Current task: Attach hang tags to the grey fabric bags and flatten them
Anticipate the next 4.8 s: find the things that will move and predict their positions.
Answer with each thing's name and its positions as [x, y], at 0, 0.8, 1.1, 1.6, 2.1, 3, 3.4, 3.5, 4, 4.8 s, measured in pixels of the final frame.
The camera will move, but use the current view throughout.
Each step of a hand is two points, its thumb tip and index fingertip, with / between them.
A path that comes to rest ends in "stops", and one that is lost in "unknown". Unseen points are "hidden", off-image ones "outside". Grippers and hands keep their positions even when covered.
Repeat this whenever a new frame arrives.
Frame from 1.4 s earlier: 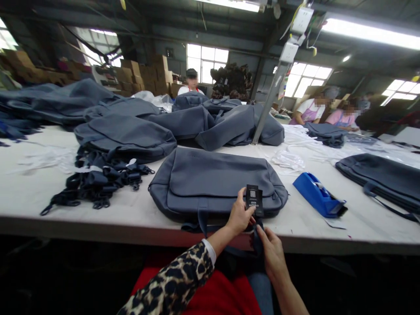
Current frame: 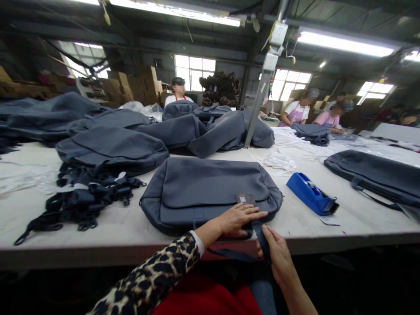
black and white hang tags: [246, 203] [240, 198] [240, 199] [246, 196] [221, 186] [243, 193] stops
left hand: [251, 232]/[268, 216] [249, 229]/[255, 201] [244, 218]/[253, 206] [245, 210]/[252, 213] [238, 199]/[236, 200] [252, 206]/[259, 202] [241, 225]/[241, 222] [238, 248]/[236, 240] [229, 285]/[225, 283] [232, 258]/[234, 248]
right hand: [262, 224]/[259, 235] [262, 234]/[260, 245] [262, 237]/[260, 247] [260, 238]/[258, 247] [260, 239]/[257, 246] [257, 239]/[254, 245] [261, 246]/[257, 249] [265, 243]/[260, 246] [236, 281]/[233, 245] [239, 253]/[234, 243]

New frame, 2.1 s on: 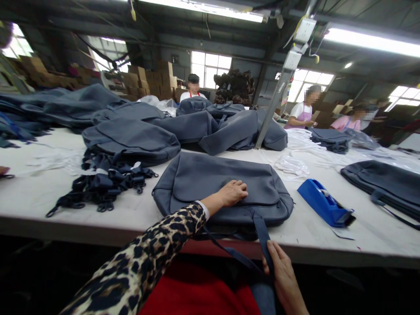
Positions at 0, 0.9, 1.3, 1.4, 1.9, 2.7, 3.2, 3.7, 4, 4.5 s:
grey fabric bag: [222, 189] [222, 189] [222, 189] [222, 189] [222, 189] [222, 189] [222, 189] [228, 197] stops
black and white hang tags: [230, 186] [252, 194] stops
left hand: [246, 200]/[244, 201] [260, 209]/[267, 206] [248, 226]/[248, 223] [244, 249]/[242, 241] [233, 284]/[229, 281] [239, 258]/[240, 249] [219, 217]/[224, 210] [223, 219]/[226, 212] [220, 218]/[223, 218] [224, 219]/[227, 214]
right hand: [267, 243]/[263, 250] [263, 243]/[259, 248] [267, 250]/[263, 252] [273, 247]/[266, 250] [240, 281]/[238, 245] [244, 254]/[240, 243] [237, 239]/[233, 233] [240, 231]/[234, 224] [240, 222]/[235, 218] [241, 221]/[235, 219]

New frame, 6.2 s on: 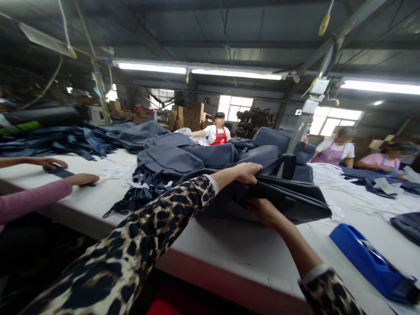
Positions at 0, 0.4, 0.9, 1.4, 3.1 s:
grey fabric bag: [259, 198] [252, 208] [239, 217] [235, 221] [265, 244]
left hand: [254, 182]/[262, 174] [256, 176]/[262, 172] [251, 180]/[257, 176] [250, 182]/[256, 178] [257, 293]/[261, 285]
right hand: [248, 200]/[248, 194] [255, 233]/[254, 231] [260, 233]/[258, 223] [259, 228]/[255, 223] [345, 286]/[335, 268]

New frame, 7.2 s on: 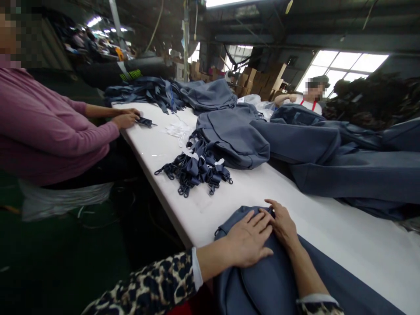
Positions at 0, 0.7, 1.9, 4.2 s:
grey fabric bag: [279, 280] outside hidden hidden
left hand: [277, 248]/[279, 224] [268, 257]/[274, 229] unknown
right hand: [264, 209]/[264, 202] outside unknown

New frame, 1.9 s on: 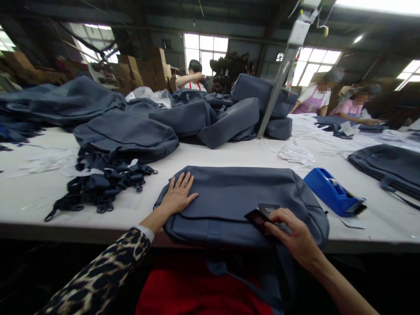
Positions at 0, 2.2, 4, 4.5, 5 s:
grey fabric bag: hidden outside [370, 143] stops
black and white hang tags: [264, 219] outside outside stops
grey fabric bag: [230, 123] [230, 123] hidden hidden [226, 174]
right hand: [268, 223]/[271, 227] outside unknown

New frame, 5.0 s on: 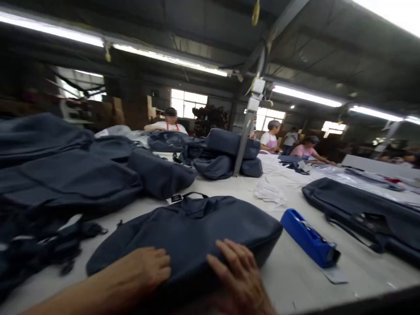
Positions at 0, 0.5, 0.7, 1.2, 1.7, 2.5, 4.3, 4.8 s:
grey fabric bag: [190, 241] [186, 273] [190, 263] [190, 255] [199, 254] [200, 299] [96, 302] outside
left hand: [154, 288]/[155, 289] [100, 285]/[103, 289] [113, 304]/[128, 275] [123, 288]/[131, 293] [119, 304]/[152, 281] [129, 279]/[152, 264] [101, 286]/[92, 285] [86, 291]/[82, 288]
right hand: [220, 285]/[212, 251] [239, 275]/[236, 274] [252, 266]/[242, 251] [251, 252]/[250, 258] [248, 265]/[243, 269] outside unknown

